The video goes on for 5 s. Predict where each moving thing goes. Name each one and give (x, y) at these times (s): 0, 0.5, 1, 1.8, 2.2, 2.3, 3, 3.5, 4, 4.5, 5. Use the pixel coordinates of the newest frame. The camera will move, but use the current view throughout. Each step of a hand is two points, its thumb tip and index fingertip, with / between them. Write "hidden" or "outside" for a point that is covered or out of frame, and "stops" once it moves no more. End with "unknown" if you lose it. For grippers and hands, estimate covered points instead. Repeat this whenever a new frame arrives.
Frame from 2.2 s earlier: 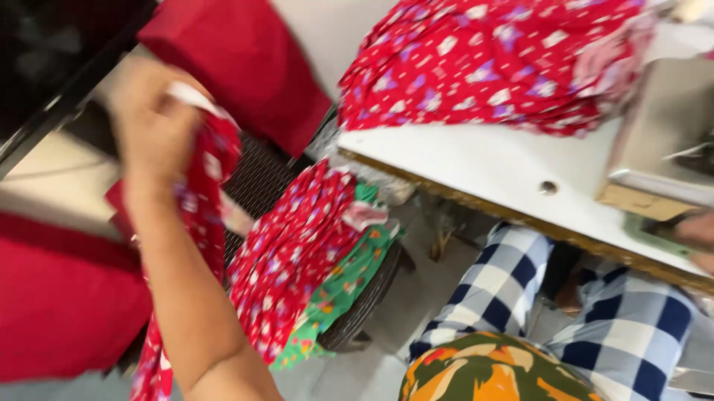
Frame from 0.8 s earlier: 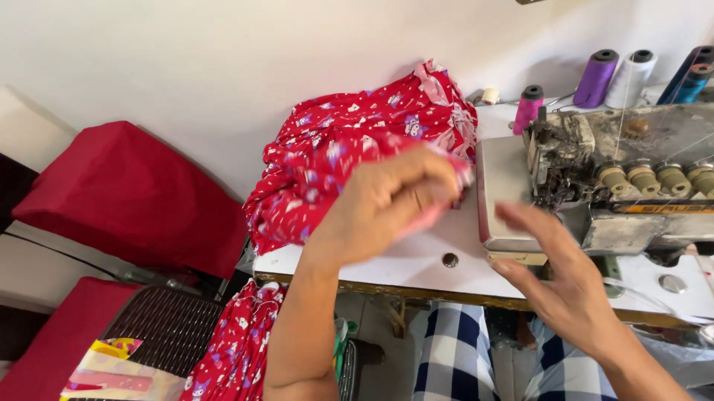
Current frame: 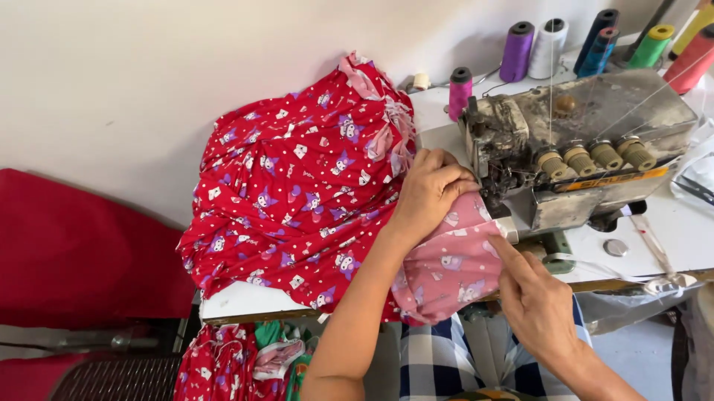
red cartoon-print garment: (340, 258) (355, 239) (380, 243) (380, 254) (373, 258) (373, 258) (373, 258) (373, 258) (370, 251) (370, 255) (376, 250)
white elastic loop: hidden hidden hidden outside outside (628, 276) (544, 281) (515, 280) (502, 251) (521, 243) (511, 244)
left hand: (475, 188)/(470, 180) (478, 183)/(480, 168) (495, 185)/(494, 165) (490, 210)/(491, 183) (584, 285)/(558, 283) (619, 330)/(608, 314) (541, 303)/(539, 315) (524, 292)/(517, 295) (497, 252)/(495, 251) (513, 236)/(507, 242) (497, 208)/(497, 214)
right hand: (508, 274)/(494, 237) (506, 257)/(504, 207) (551, 250)/(550, 245) outside outside (640, 281)/(682, 260) (564, 291)/(577, 286) (520, 308)/(529, 283) (534, 248)/(524, 247) (535, 267)/(521, 248) (529, 248)/(522, 262)

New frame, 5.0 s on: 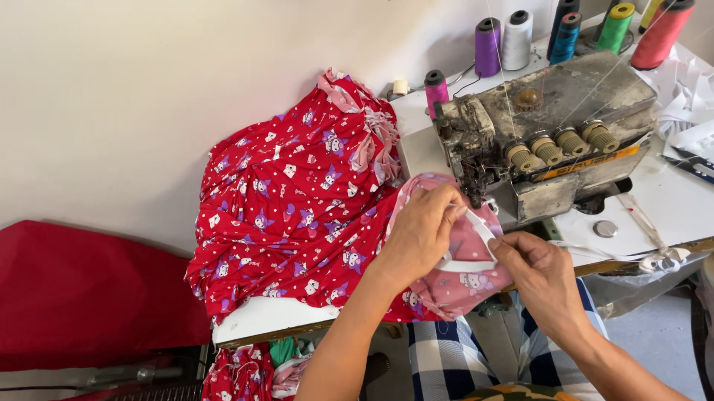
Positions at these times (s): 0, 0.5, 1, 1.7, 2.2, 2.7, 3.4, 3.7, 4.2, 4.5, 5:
red cartoon-print garment: (351, 262) (347, 253) (349, 248) (348, 236) (340, 243) (330, 251) (326, 279) (326, 279) (331, 270) (330, 270) (336, 279)
white elastic loop: (474, 243) (467, 237) (469, 236) (465, 219) (453, 223) (447, 226) (443, 263) (452, 267) (456, 267) (456, 260) (446, 254)
left hand: (455, 211)/(455, 216) (448, 191)/(443, 191) (451, 191)/(445, 192) (435, 165)/(434, 165) (431, 167)/(423, 165) (427, 166)/(420, 163) (431, 297)/(435, 287) (406, 289)/(409, 275) (382, 283)/(393, 286) (385, 281)/(397, 286) (431, 327)/(427, 322)
right hand: (494, 244)/(489, 258) (493, 248)/(498, 274) (500, 249)/(508, 271) (488, 226)/(506, 239) (472, 230)/(487, 242) (464, 229)/(484, 236) (459, 324)/(452, 310) (452, 325)/(454, 320) (464, 326)/(463, 323) (464, 324)/(463, 324) (435, 325)/(425, 314)

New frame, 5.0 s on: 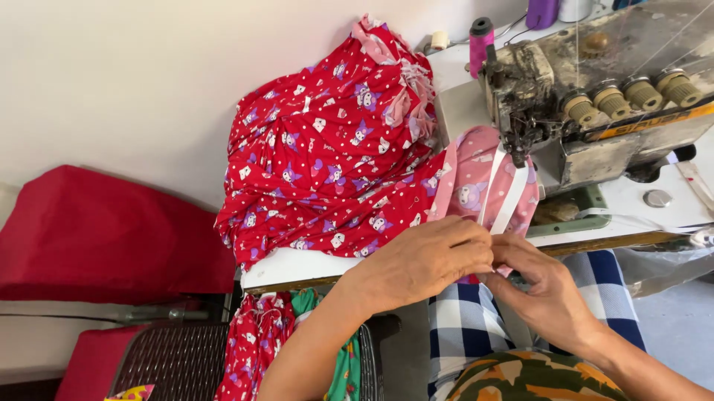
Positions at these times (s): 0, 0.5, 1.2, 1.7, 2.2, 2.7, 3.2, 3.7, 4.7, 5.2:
red cartoon-print garment: (385, 217) (398, 211) (417, 181) (400, 190) (380, 211) (375, 207) (369, 174) (370, 195) (365, 230) (368, 226)
white elastic loop: (504, 198) (508, 192) (480, 178) (494, 195) (512, 213) (509, 204) (492, 164) (480, 186) (483, 215) (501, 208)
left hand: (486, 269)/(481, 265) (466, 251)/(462, 256) (454, 223)/(455, 214) (477, 255)/(472, 253) (478, 243)/(496, 248) (483, 238)/(489, 236) (469, 173)/(474, 173) (467, 235)/(476, 243) (483, 304)/(461, 299) (498, 293)/(500, 290)
right hand: (483, 273)/(472, 262) (500, 268)/(488, 251) (526, 247)/(520, 238) (516, 199)/(506, 192) (539, 276)/(528, 268) (547, 280)/(533, 269) (522, 200)/(512, 196) (521, 178)/(505, 171) (504, 231)/(499, 229) (518, 251)/(507, 243)

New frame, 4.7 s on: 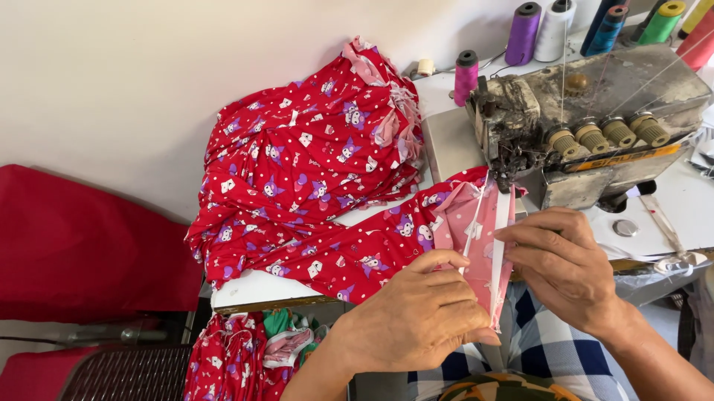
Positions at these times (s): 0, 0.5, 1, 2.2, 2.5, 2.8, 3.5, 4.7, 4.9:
red cartoon-print garment: (374, 251) (372, 247) (365, 236) (364, 250) (366, 245) (366, 242) (367, 225) (337, 235) (361, 241)
white elastic loop: (493, 239) (508, 233) (504, 218) (487, 226) (488, 225) (491, 223) (498, 213) (460, 189) (468, 189)
left hand: (499, 334)/(474, 328) (505, 320)/(506, 317) (486, 264)/(494, 258) (528, 280)/(504, 296) (507, 273)/(501, 292) (525, 272)/(508, 290) (494, 230)/(488, 216) (423, 191)/(432, 186) (465, 270)/(469, 273)
right hand: (511, 256)/(505, 254) (523, 277)/(511, 268) (527, 262)/(517, 257) (524, 280)/(510, 261) (522, 274)/(508, 268) (525, 276)/(509, 266) (535, 247)/(509, 247) (517, 213)/(502, 206) (521, 222)/(508, 209)

